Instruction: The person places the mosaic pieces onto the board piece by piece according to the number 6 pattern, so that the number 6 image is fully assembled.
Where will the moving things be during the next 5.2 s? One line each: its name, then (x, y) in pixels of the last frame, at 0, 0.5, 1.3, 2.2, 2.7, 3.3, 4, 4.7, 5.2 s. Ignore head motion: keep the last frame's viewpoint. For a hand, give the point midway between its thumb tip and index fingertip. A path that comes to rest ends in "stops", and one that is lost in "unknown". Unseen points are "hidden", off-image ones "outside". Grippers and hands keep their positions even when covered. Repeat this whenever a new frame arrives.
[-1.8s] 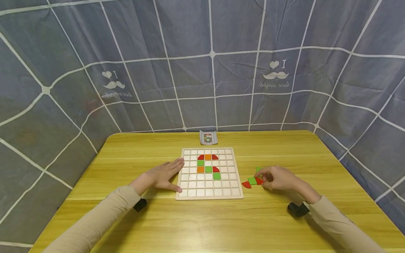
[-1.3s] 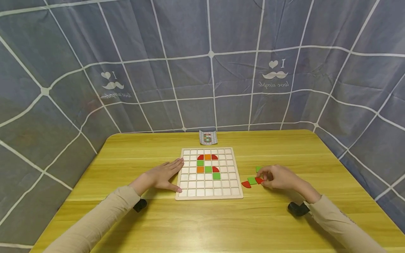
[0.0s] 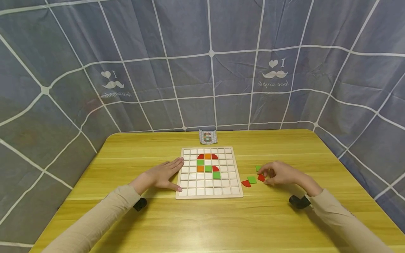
red quarter-circle mosaic piece: (261, 178) (260, 177) (253, 176) (233, 177) (224, 179) (218, 181) stops
right hand: (260, 180) (257, 180) (250, 179) (230, 180) (220, 182) (215, 184) (214, 183) (216, 182) (229, 174)

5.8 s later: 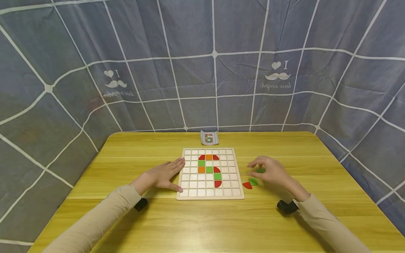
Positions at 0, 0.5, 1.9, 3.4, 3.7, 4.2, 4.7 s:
green square mosaic piece: (253, 182) (253, 181) (247, 176) (219, 177) (215, 179) (211, 182) (210, 183)
right hand: (246, 172) (251, 181) (246, 178) (217, 180) (212, 181) (209, 184) (208, 185)

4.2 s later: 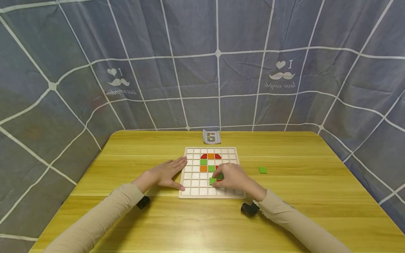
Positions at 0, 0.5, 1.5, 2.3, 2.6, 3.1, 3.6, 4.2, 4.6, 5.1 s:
red quarter-circle mosaic piece: (250, 185) (250, 185) (250, 185) (250, 185) (250, 185) (249, 184) (249, 184) (248, 182) (243, 177) (232, 174)
right hand: (211, 183) (210, 184) (216, 180) (240, 172) (245, 178) (249, 186) (249, 186) (248, 184) (244, 180) (232, 177)

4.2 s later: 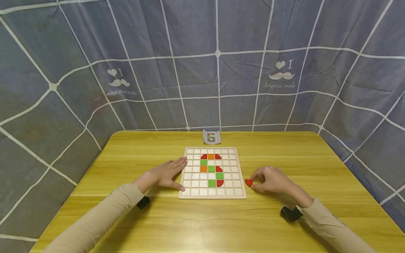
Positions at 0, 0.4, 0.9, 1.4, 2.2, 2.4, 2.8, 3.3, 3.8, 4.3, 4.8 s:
red quarter-circle mosaic piece: (249, 182) (243, 178) (232, 175) (220, 174) (205, 180) stops
right hand: (249, 185) (244, 180) (232, 178) (219, 177) (205, 184) (203, 184) (203, 185) (203, 185) (211, 179) (230, 172) (248, 170)

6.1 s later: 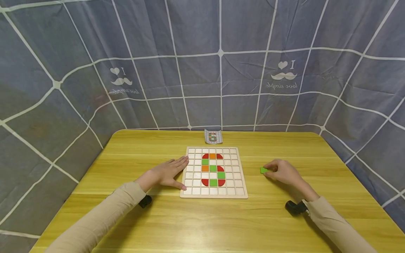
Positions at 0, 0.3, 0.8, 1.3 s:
green square mosaic piece: (263, 170) (261, 171) (249, 168) hidden
right hand: (262, 171) (260, 171) (248, 170) unknown

